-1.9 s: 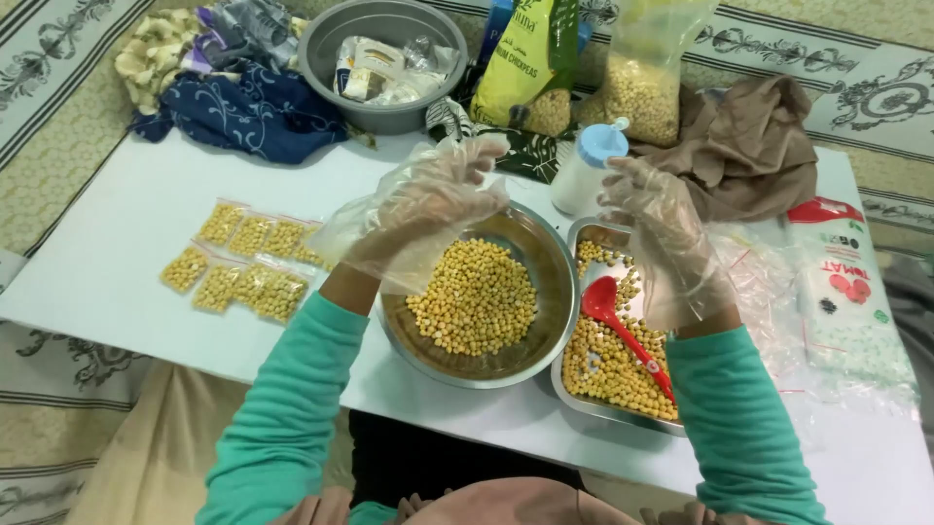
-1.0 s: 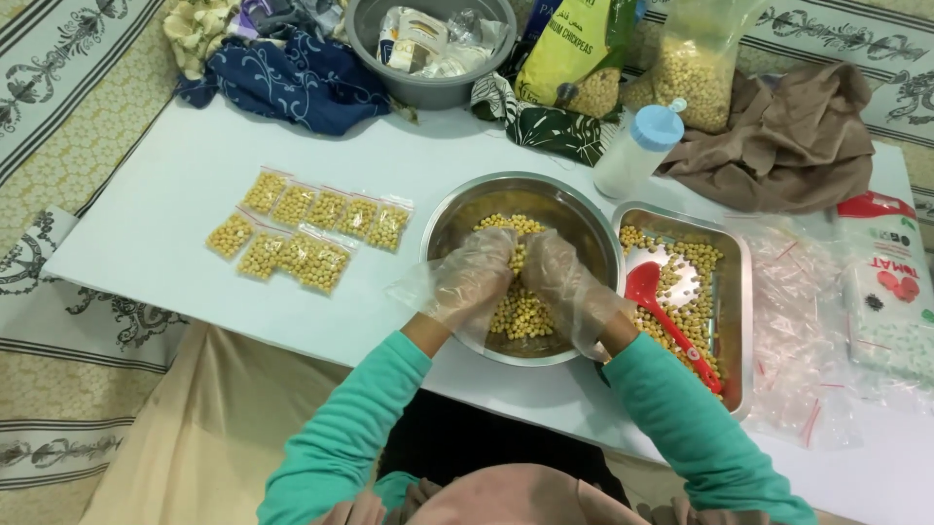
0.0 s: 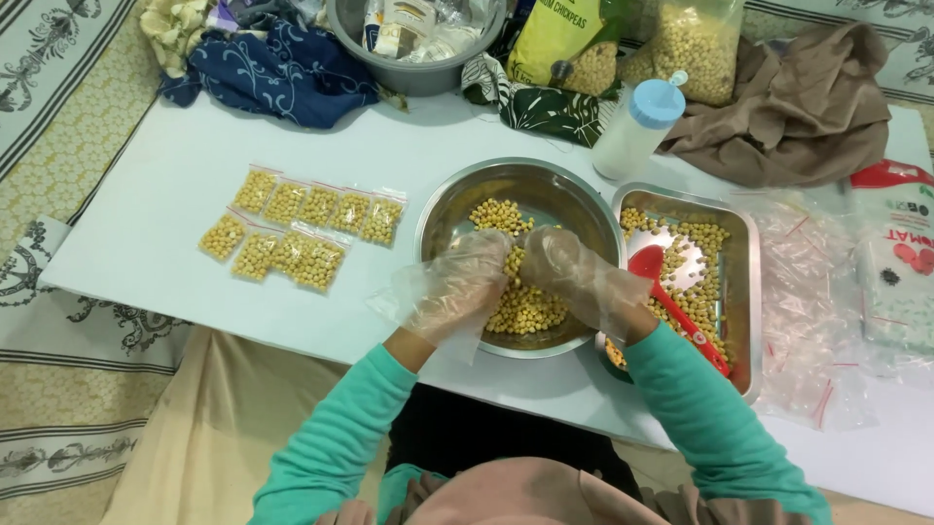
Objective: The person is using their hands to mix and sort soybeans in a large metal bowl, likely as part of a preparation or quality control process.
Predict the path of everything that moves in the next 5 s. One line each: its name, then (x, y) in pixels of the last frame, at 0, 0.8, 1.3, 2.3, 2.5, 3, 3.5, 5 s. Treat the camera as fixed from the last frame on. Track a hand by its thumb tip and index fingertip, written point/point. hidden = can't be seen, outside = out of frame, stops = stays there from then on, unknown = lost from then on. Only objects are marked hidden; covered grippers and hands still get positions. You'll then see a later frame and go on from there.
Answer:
pile of loose yellow soybeans: (515, 273) (520, 258) (506, 240) (511, 236) (519, 235) (505, 226) (513, 234) (521, 287)
left hand: (507, 271)/(503, 240) (518, 233)/(509, 229) (513, 293)/(502, 278) (498, 291)/(497, 291) (502, 307)/(497, 304) (506, 281)/(506, 257) (505, 312)/(503, 308) (511, 307)/(484, 283)
right hand: (523, 268)/(528, 267) (520, 250)/(530, 225) (532, 295)/(522, 278) (541, 267)/(515, 254) (584, 329)/(561, 298) (526, 243)/(513, 245) (551, 306)/(532, 266) (527, 312)/(509, 282)

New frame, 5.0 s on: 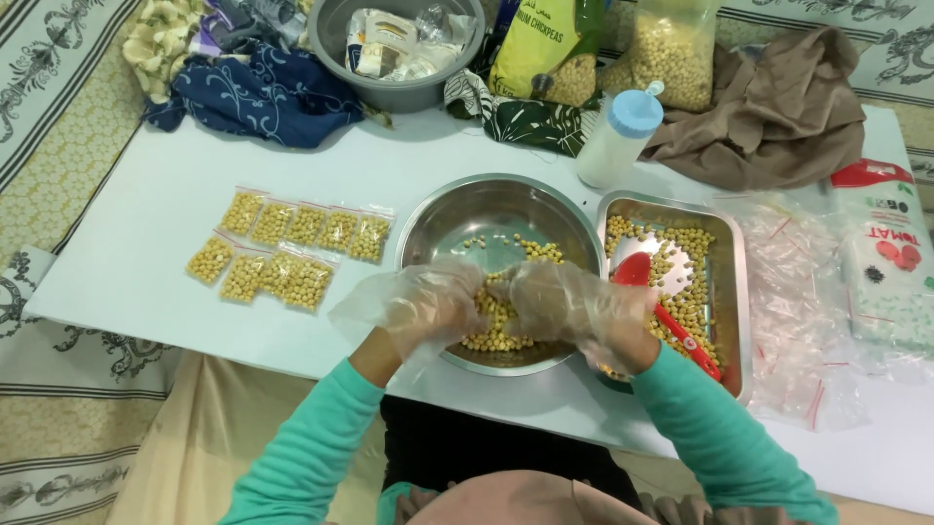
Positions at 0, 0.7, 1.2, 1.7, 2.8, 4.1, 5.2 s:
pile of loose yellow soybeans: (502, 300) (510, 296) (499, 277) (494, 290) (499, 273) (496, 248) (494, 246)
left hand: (495, 320)/(467, 298) (499, 259)/(479, 252) (492, 326)/(487, 270) (452, 249)/(450, 242) (494, 279)/(490, 265) (478, 274)/(469, 237) (486, 297)/(483, 283)
right hand: (508, 326)/(490, 296) (517, 261)/(511, 248) (507, 305)/(485, 284) (463, 271)/(462, 219) (491, 275)/(505, 268) (501, 308)/(490, 321) (526, 298)/(512, 299)

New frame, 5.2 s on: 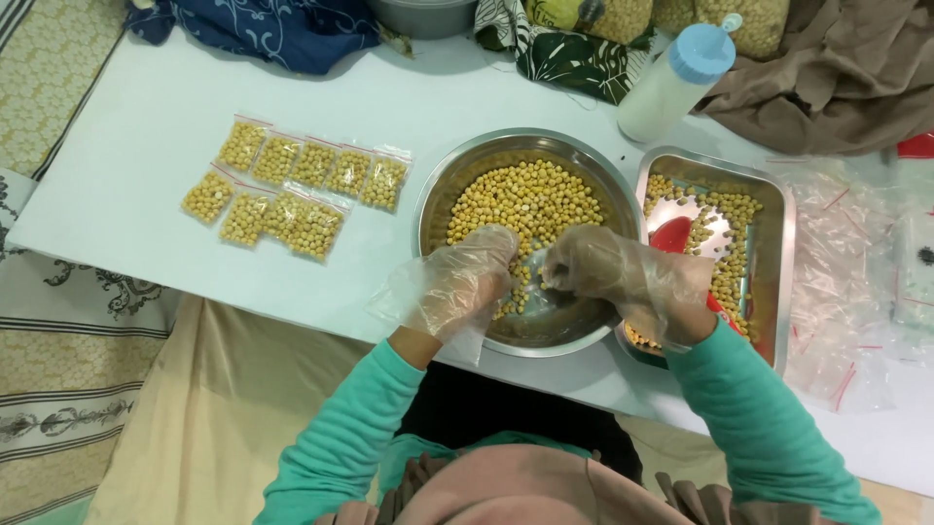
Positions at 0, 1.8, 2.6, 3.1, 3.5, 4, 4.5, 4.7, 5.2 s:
pile of loose yellow soybeans: (525, 216) (520, 262) (532, 275) (538, 267) (534, 257) (543, 239) (521, 255) (522, 248) (530, 269)
left hand: (512, 272)/(509, 256) (501, 247)/(484, 225) (489, 222)/(491, 195) (488, 198)/(488, 176) (524, 262)/(496, 222) (520, 279)/(502, 230) (524, 263)/(494, 217) (525, 239)/(494, 202) (493, 245)/(492, 207)
right hand: (556, 277)/(539, 276) (509, 221)/(508, 237) (569, 219)/(564, 193) (499, 275)/(485, 258) (556, 214)/(552, 191) (541, 264)/(528, 260) (503, 282)/(488, 213) (539, 263)/(513, 261) (523, 263)/(505, 252)

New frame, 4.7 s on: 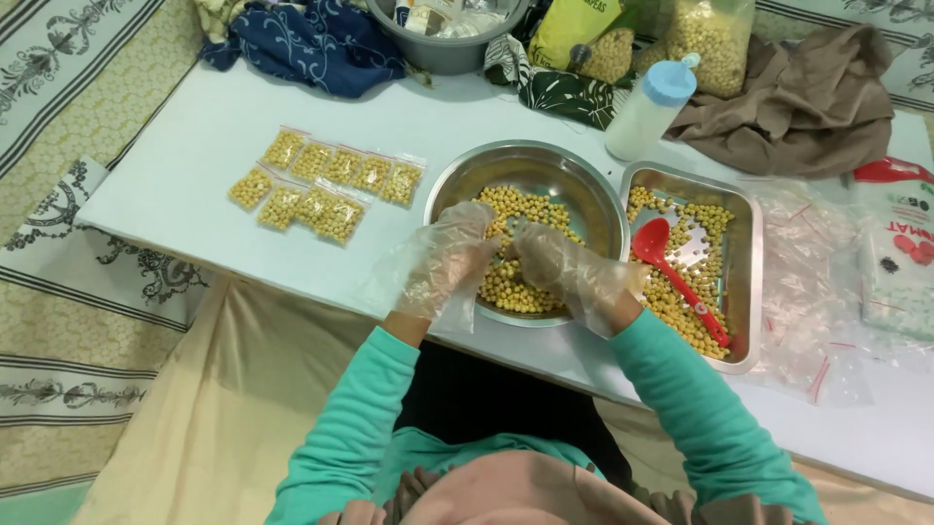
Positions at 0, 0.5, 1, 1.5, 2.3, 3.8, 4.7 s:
pile of loose yellow soybeans: (517, 245) (523, 257) (534, 250) (520, 263) (528, 247) (529, 256) (527, 270)
left hand: (520, 238)/(494, 209) (492, 228)/(492, 198) (485, 222)/(483, 184) (478, 207)/(479, 180) (471, 203)/(477, 178) (467, 206)/(475, 187) (475, 202)/(484, 184)
right hand: (531, 254)/(509, 253) (517, 255)/(502, 247) (503, 289)/(484, 265) (505, 244)/(521, 215) (497, 272)/(490, 258) (600, 240)/(559, 211) (575, 204)/(542, 200)

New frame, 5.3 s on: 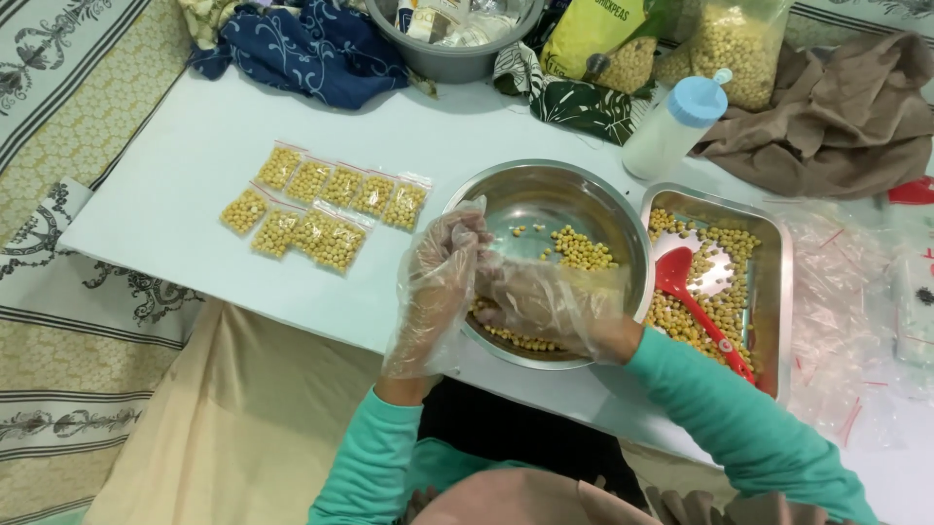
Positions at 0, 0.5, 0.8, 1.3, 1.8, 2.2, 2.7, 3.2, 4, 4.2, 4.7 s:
pile of loose yellow soybeans: (543, 289) (547, 286) (543, 282) (535, 263) (538, 262) (523, 248) (528, 238) (529, 228) (528, 220) (516, 222) (529, 251)
left hand: (469, 231)/(479, 213) (534, 319)/(518, 279) (522, 260)/(517, 235) (530, 322)/(530, 250) (506, 269)/(509, 249) (530, 325)/(531, 300) (543, 335)/(544, 311) (521, 290)/(515, 271) (487, 258)/(494, 237) (449, 219)/(456, 192) (522, 274)/(515, 257)
right hand: (493, 304)/(465, 261) (560, 303)/(524, 275) (536, 239)/(533, 235) (573, 306)/(548, 273) (613, 278)/(563, 245) (565, 302)/(543, 303) (611, 318)/(578, 288) (587, 277)/(566, 287) (572, 290)/(551, 274) (532, 255)/(511, 232) (544, 260)/(531, 256)

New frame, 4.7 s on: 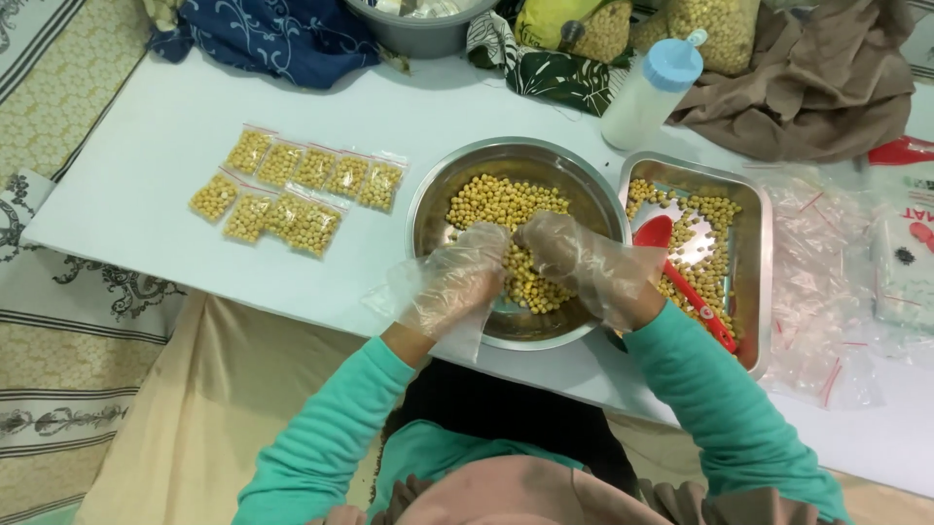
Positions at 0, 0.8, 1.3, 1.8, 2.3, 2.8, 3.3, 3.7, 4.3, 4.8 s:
pile of loose yellow soybeans: (515, 236) (509, 264) (520, 255) (525, 249) (523, 279) (521, 263) (517, 249) (523, 266) (517, 252) (521, 263)
left hand: (510, 260)/(501, 243) (509, 294)/(504, 265) (516, 249)/(511, 237) (503, 251)/(496, 226) (510, 309)/(506, 260) (500, 240)/(499, 239) (494, 280)/(479, 261) (503, 243)/(492, 220) (493, 273)/(491, 260) (492, 232)/(488, 206)
right hand: (529, 244)/(516, 240) (554, 288)/(540, 250) (544, 255)/(537, 210) (543, 246)/(529, 214) (539, 257)/(541, 245) (529, 251)/(521, 227) (539, 276)/(536, 262) (525, 245)/(518, 186) (522, 320)/(496, 268) (515, 235)/(515, 193)

